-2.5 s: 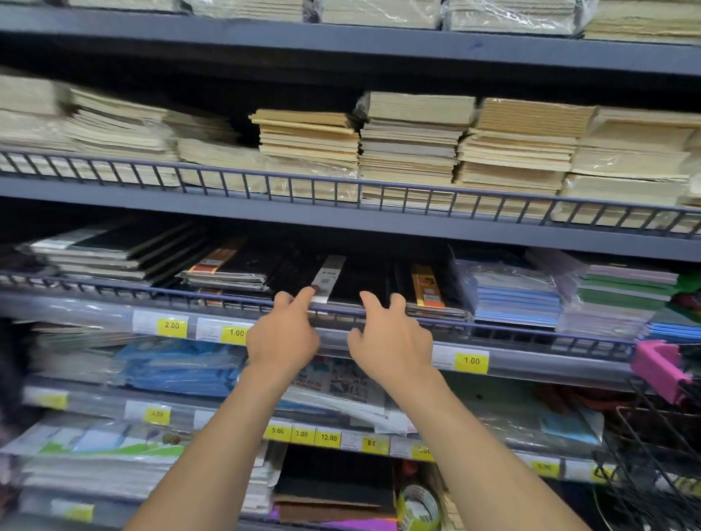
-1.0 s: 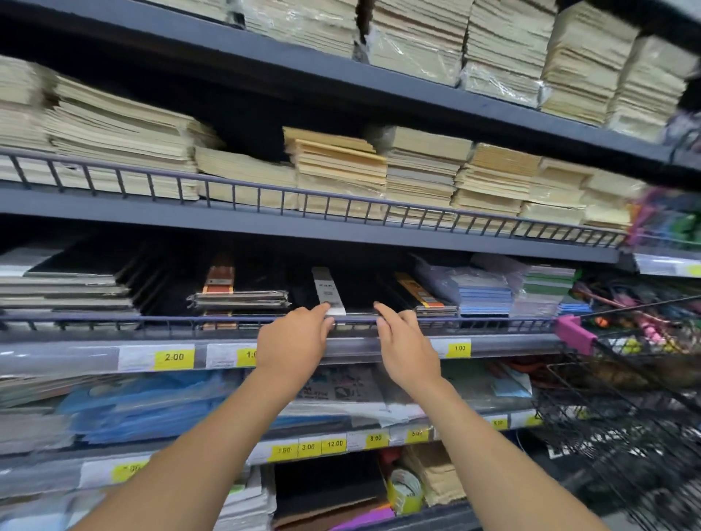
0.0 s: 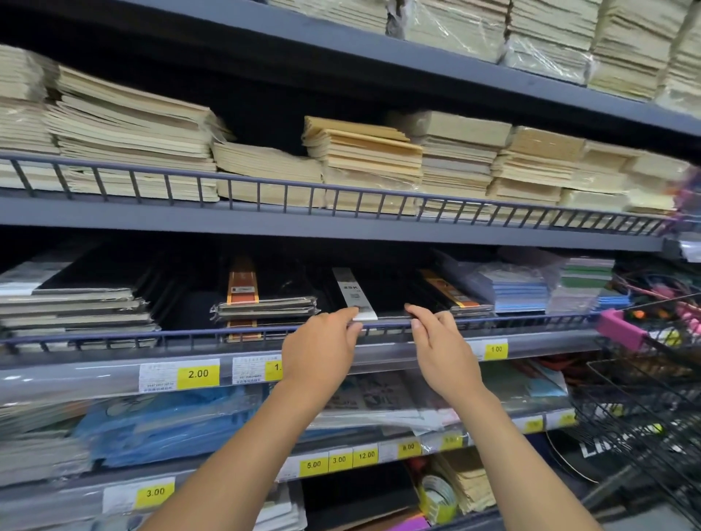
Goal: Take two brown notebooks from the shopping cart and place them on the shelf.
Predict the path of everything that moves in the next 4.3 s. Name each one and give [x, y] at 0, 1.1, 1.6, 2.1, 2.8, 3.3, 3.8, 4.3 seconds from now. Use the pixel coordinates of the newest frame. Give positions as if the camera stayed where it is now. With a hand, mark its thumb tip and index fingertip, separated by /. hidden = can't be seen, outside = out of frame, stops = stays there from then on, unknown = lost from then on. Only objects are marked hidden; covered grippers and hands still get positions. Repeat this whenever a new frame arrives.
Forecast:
left hand: [357, 316]/[357, 300] [320, 319]/[330, 294] [230, 316]/[216, 273] [225, 310]/[221, 281] [236, 309]/[226, 283] [233, 301]/[220, 282] stops
right hand: [417, 317]/[408, 304] [395, 303]/[392, 281] [301, 305]/[319, 275] [305, 308]/[318, 283] [307, 301]/[317, 283] [311, 298]/[317, 285] [304, 306]/[324, 281] [310, 306]/[321, 278]

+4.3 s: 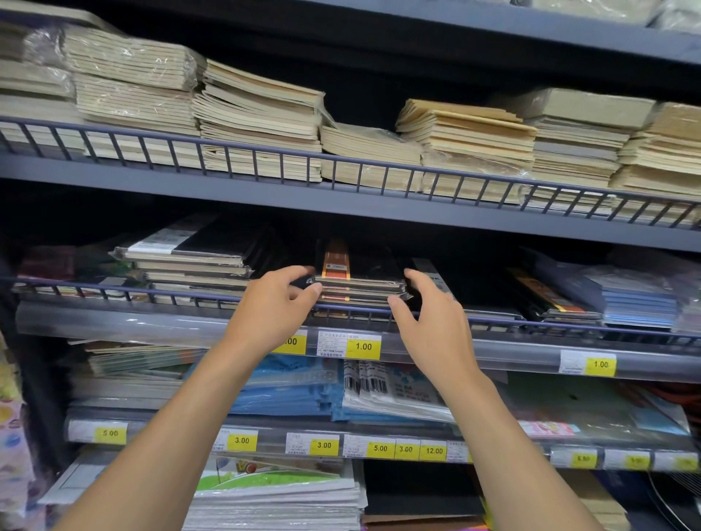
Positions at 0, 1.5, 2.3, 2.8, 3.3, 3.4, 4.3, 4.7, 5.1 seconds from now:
left hand: [319, 278]/[310, 260] [318, 290]/[314, 279] [158, 271]/[164, 241] [134, 252]/[140, 242] [149, 252]/[161, 268] [156, 254]/[167, 273] [147, 268]/[151, 259] [149, 269]/[148, 235] [147, 276]/[142, 259]
right hand: [395, 292]/[407, 265] [389, 296]/[396, 268] [322, 277]/[309, 268] [224, 256]/[233, 225] [227, 267]/[237, 235] [238, 267]/[247, 234] [229, 277]/[248, 237] [232, 276]/[250, 241] [235, 279]/[256, 244]

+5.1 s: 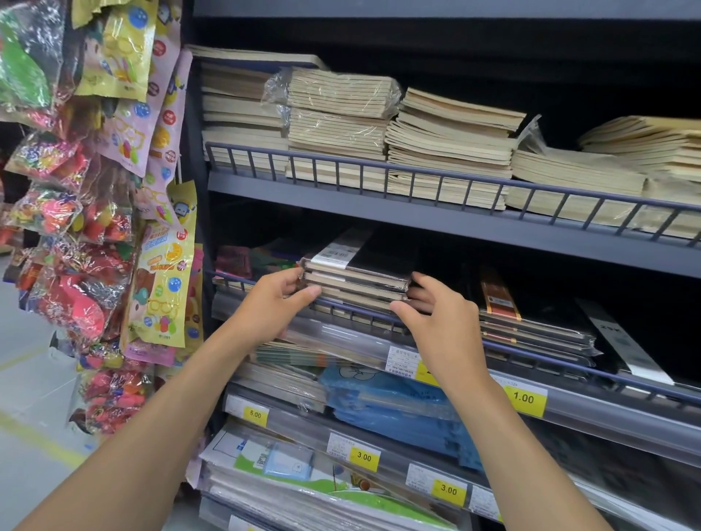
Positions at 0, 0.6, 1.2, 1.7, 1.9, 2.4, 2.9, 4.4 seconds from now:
stack of black notebooks with orange band: [533, 319] [533, 319] [533, 319] [533, 319] [533, 319] [533, 319] [533, 320] [560, 324]
left hand: [314, 285]/[307, 268] [325, 282]/[308, 242] [321, 293]/[329, 267] [326, 262]/[329, 278] [326, 265]/[324, 281] [357, 277]/[359, 255] [505, 319]/[492, 286] [643, 393]/[656, 359]
right hand: [394, 301]/[415, 267] [382, 292]/[419, 248] [385, 292]/[416, 252] [388, 292]/[419, 268] [392, 293]/[411, 290] [501, 288]/[494, 268] [568, 343]/[575, 311] outside

